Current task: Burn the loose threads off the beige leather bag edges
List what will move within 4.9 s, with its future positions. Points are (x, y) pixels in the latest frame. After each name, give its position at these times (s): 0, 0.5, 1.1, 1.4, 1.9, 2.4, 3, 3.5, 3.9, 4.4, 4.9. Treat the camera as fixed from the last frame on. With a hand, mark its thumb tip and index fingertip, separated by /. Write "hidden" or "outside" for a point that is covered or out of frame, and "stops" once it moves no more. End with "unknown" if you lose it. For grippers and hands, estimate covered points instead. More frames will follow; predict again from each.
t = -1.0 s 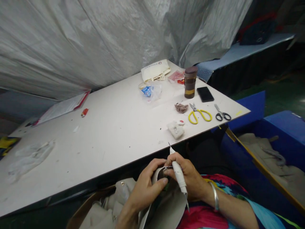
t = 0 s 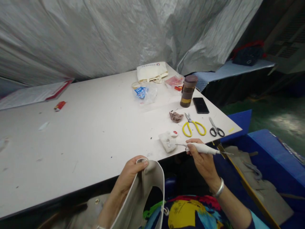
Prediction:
white wrapped pen tool with metal tips: (203, 149) (194, 143) (184, 141) (194, 148) (188, 157) (182, 157) (198, 141) (187, 138) (192, 144) (182, 155) (177, 153)
beige leather bag: (144, 195) (168, 197) (163, 199) (162, 202) (164, 205) (166, 205) (163, 200) (161, 201) (160, 201) (161, 203) (162, 204)
left hand: (150, 162)/(147, 163) (171, 173)/(170, 175) (166, 172)/(163, 174) (166, 173)/(164, 175) (168, 176)/(166, 178) (171, 178)/(169, 180) (163, 168)/(160, 171) (159, 168)/(157, 170) (159, 169)/(156, 170) (161, 171)/(158, 172) (163, 169)/(160, 172)
right hand: (189, 144)/(187, 144) (181, 141)/(181, 141) (174, 141)/(175, 142) (179, 149)/(179, 152) (173, 160)/(174, 163) (171, 161)/(175, 168) (184, 139)/(184, 142) (176, 138)/(177, 141) (177, 143)/(177, 146) (167, 158)/(169, 162) (166, 156)/(167, 161)

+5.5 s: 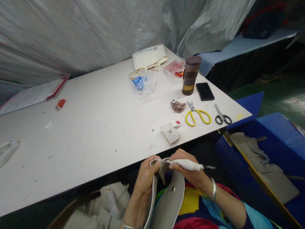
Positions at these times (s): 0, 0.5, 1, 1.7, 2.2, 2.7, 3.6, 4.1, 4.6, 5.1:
white wrapped pen tool with metal tips: (188, 165) (195, 175) (173, 175) (171, 184) (168, 182) (167, 180) (174, 180) (193, 176) (190, 201) (154, 184)
beige leather bag: (167, 195) (166, 200) (164, 212) (161, 222) (150, 221) (135, 198) (142, 203) (131, 209) outside outside
left hand: (163, 161)/(160, 163) (162, 163)/(159, 165) (159, 170)/(160, 172) (161, 176)/(159, 180) (110, 197)/(113, 193) outside/(135, 227) (140, 219)/(144, 221) outside outside (136, 207)/(118, 211)
right hand: (171, 166)/(171, 165) (177, 167)/(172, 157) (157, 183)/(159, 165) (154, 193)/(157, 177) (154, 174)/(153, 177) (155, 173)/(153, 175) (158, 173)/(160, 172) (174, 163)/(174, 156) (167, 188)/(163, 176) (147, 180)/(138, 177)

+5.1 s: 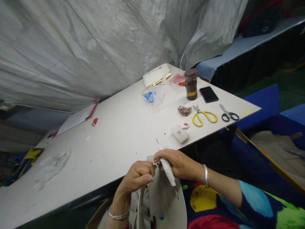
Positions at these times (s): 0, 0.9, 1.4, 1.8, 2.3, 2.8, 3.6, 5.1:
white wrapped pen tool with metal tips: (167, 170) (159, 169) (161, 168) (198, 149) (207, 134) (198, 130) (201, 144) (204, 131)
beige leather bag: (161, 198) (158, 203) (153, 196) (122, 191) (187, 190) (183, 185) (181, 189) (176, 185)
left hand: (155, 179)/(143, 186) (153, 170)/(153, 158) (145, 168)/(147, 168) (117, 163)/(118, 170) (187, 164)/(189, 168) (184, 163)/(184, 165) (182, 163)/(183, 164) (174, 159)/(172, 161)
right hand: (162, 168)/(155, 163) (154, 164)/(151, 160) (151, 164)/(151, 156) (185, 147)/(180, 147) (192, 132)/(193, 133) (187, 131)/(188, 132) (188, 145)/(189, 149) (191, 130)/(191, 132)

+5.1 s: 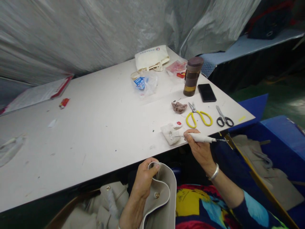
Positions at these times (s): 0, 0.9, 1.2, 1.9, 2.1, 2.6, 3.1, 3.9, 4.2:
white wrapped pen tool with metal tips: (200, 138) (193, 135) (181, 151) (179, 153) (182, 165) (186, 179) (175, 179) (168, 183) (171, 183)
beige leather bag: (160, 198) (155, 200) (157, 201) (158, 202) (158, 202) (159, 204) (159, 211) outside (156, 226)
left hand: (161, 165)/(158, 166) (158, 166)/(155, 167) (160, 167)/(157, 167) (161, 167)/(158, 168) (160, 167)/(157, 167) (161, 168)/(158, 170) (163, 174)/(160, 173) (159, 181)/(154, 173) (159, 183)/(153, 175)
right hand: (186, 134)/(185, 136) (179, 134)/(179, 136) (168, 153)/(169, 158) (166, 157)/(166, 159) (166, 168)/(166, 167) (171, 170)/(165, 162) (161, 175)/(162, 170) (156, 176)/(156, 178) (156, 183)/(157, 177)

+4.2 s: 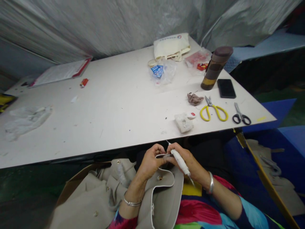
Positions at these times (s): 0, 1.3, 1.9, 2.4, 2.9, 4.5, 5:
white wrapped pen tool with metal tips: (180, 162) (265, 207) outside outside (300, 146) (205, 131) (203, 132)
beige leather bag: (162, 194) (188, 178) (242, 175) (286, 172) (258, 147) stops
small white glue bottle with red label: (192, 116) (192, 116) (192, 116) (192, 116) (192, 116) (196, 125) (195, 127)
left hand: (168, 161)/(164, 154) (176, 173)/(182, 160) (147, 135)/(146, 137) (149, 110)/(148, 108) (149, 101)/(144, 100) (152, 102)/(147, 99) (152, 102)/(147, 99)
right hand: (167, 159)/(168, 156) (233, 177)/(235, 179) unknown

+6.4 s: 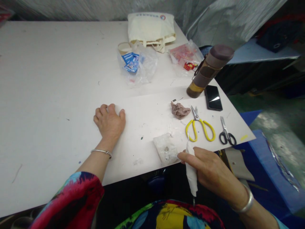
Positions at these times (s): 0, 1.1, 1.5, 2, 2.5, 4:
white wrapped pen tool with metal tips: (191, 170) (189, 173) (195, 167) (181, 152) (188, 156) hidden
small white glue bottle with red label: (180, 158) (178, 158) (183, 156) (181, 150) (179, 144) hidden
left hand: (122, 111)/(115, 107) (122, 112)/(114, 106) (122, 112)/(115, 106) (121, 111)/(114, 106) (121, 112)/(114, 107) outside
right hand: (199, 161)/(181, 159) (201, 165)/(179, 162) (196, 157)/(183, 154) (182, 144)/(174, 138) (185, 146)/(180, 138) unknown

